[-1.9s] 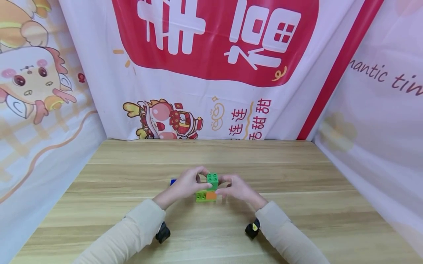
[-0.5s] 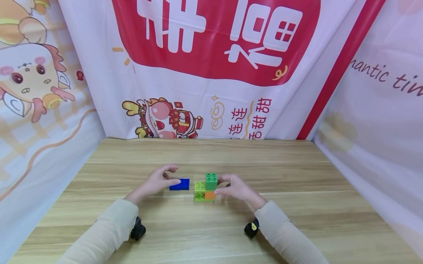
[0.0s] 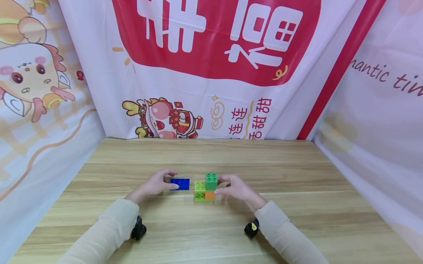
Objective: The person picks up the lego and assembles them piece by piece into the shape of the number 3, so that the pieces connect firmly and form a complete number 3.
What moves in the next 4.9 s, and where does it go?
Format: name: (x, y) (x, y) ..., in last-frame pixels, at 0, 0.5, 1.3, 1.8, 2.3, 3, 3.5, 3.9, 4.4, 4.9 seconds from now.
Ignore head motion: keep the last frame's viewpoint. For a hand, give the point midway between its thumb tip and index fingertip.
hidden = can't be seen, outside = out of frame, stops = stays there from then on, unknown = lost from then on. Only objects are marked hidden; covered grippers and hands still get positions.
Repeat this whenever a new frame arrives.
long blue lego brick: (180, 184) (180, 184) (183, 176) (190, 170) (198, 170) (204, 174) stops
left hand: (176, 179) (175, 182) (179, 175) (185, 170) (193, 170) (199, 173) (203, 173) stops

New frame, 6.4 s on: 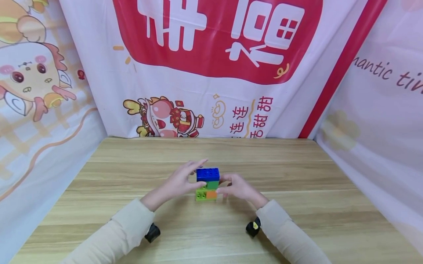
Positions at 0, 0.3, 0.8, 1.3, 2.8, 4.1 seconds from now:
long blue lego brick: (208, 175) (208, 175) (208, 175) (208, 175) (207, 169) (205, 159)
green and orange lego assembly: (208, 190) (208, 190) (208, 190) (208, 190) (207, 187) (206, 178)
left hand: (204, 170) (200, 170) (195, 173) (194, 180) (194, 183) (193, 176)
right hand: (211, 186) (211, 187) (212, 186) (212, 186) (211, 184) (208, 176)

